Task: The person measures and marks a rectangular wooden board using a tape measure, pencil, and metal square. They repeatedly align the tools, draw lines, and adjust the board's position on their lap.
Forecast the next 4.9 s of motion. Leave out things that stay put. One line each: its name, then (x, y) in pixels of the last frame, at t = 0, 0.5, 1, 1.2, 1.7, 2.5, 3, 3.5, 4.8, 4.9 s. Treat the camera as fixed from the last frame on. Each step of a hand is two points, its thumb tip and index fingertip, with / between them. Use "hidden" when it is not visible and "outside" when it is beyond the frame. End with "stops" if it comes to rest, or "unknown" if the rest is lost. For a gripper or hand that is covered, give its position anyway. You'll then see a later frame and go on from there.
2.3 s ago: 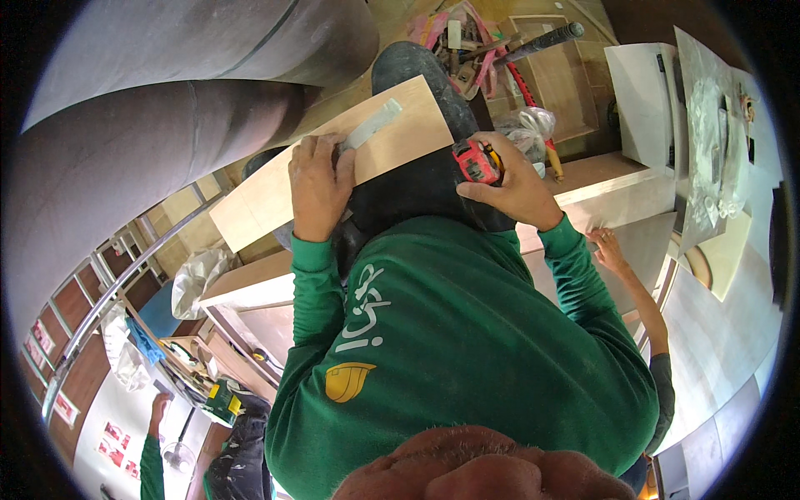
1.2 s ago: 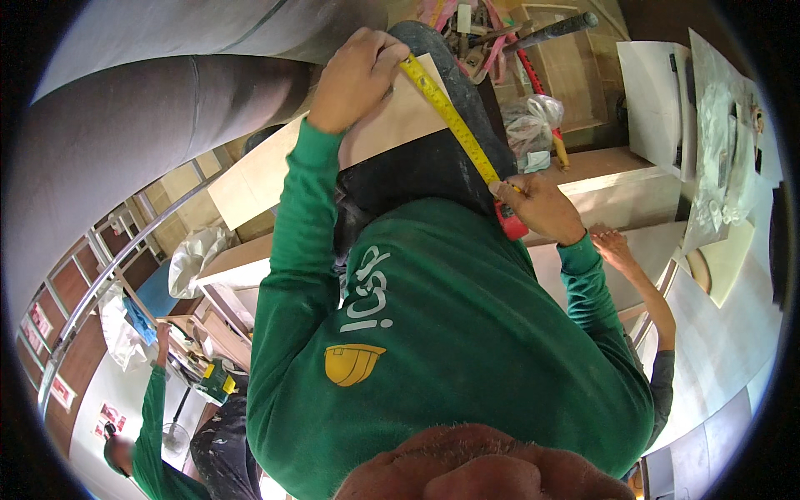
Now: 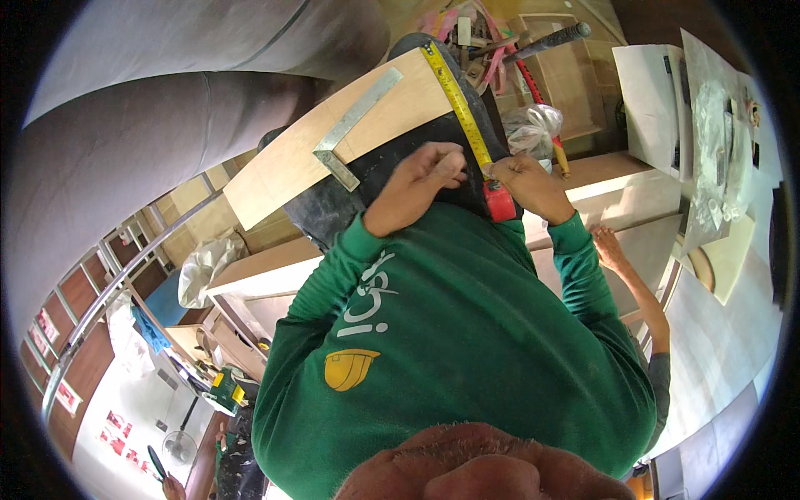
red tape measure with yellow blade: (499, 203) (488, 200) (473, 191) (474, 192) (473, 190) (471, 186) (469, 181) stops
yellow-orange pencil: hidden hidden (567, 120) (543, 149) (538, 135) (508, 98) (478, 104) (499, 83) (497, 105) (497, 105)
left hand: (453, 155)/(457, 145) (461, 121)/(480, 127) (461, 121)/(479, 128) (461, 122)/(480, 128) (461, 120)/(479, 127) (460, 116)/(479, 124) (459, 111)/(480, 113) (457, 112)/(474, 122) (455, 111)/(470, 116) (454, 111)/(470, 117)
right hand: (486, 169)/(490, 179) (487, 165)/(500, 187) (546, 107)/(527, 111) (569, 94)/(528, 98) (580, 90)/(523, 108) (505, 93)/(490, 83) (466, 103)/(463, 89) (489, 82)/(484, 66) (488, 101)/(484, 89) (488, 102)/(484, 89)

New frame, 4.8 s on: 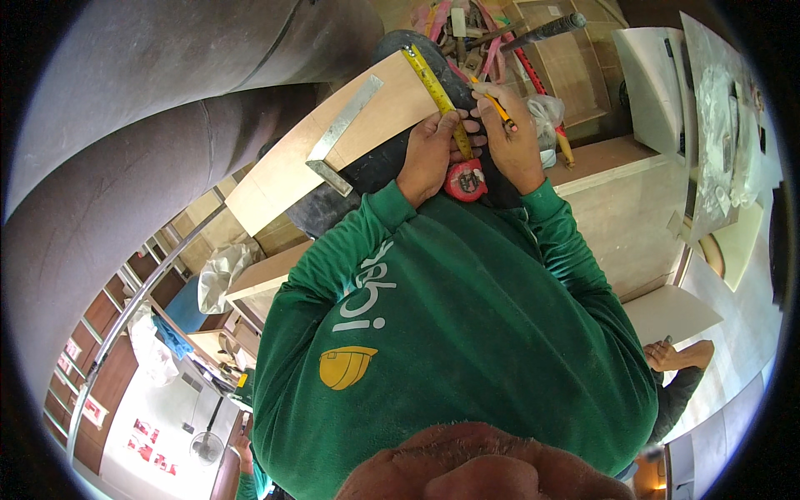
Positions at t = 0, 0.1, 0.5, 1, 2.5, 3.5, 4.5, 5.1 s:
yellow-orange pencil: (494, 106) (494, 106) (486, 104) (466, 97) (467, 94) (472, 97) (469, 108) (449, 130)
right hand: (483, 103)/(479, 90) (483, 103)/(479, 90) (477, 102)/(469, 89) (457, 97)/(453, 85) (459, 95)/(452, 85) (466, 97)/(456, 86) (458, 110)/(454, 94) (439, 132)/(437, 104)

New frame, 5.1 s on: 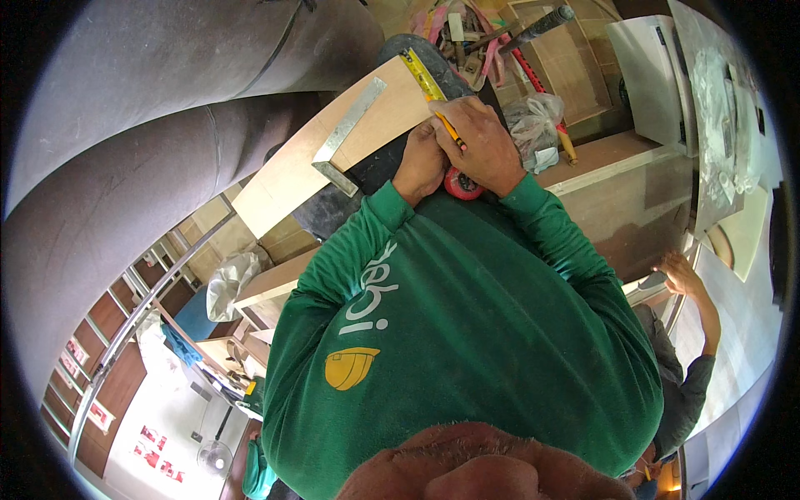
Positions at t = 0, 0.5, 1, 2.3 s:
red tape measure with yellow blade: (464, 184) (463, 184) (462, 184) (439, 194)
yellow-orange pencil: (448, 127) (439, 123) (437, 122) (486, 97)
left hand: (449, 124)/(460, 117) (449, 126)/(459, 118) (446, 122)/(457, 118) (401, 125)/(423, 128)
right hand: (438, 130)/(435, 103) (433, 127)/(428, 98) (431, 128)/(426, 97) (465, 88)/(466, 83)

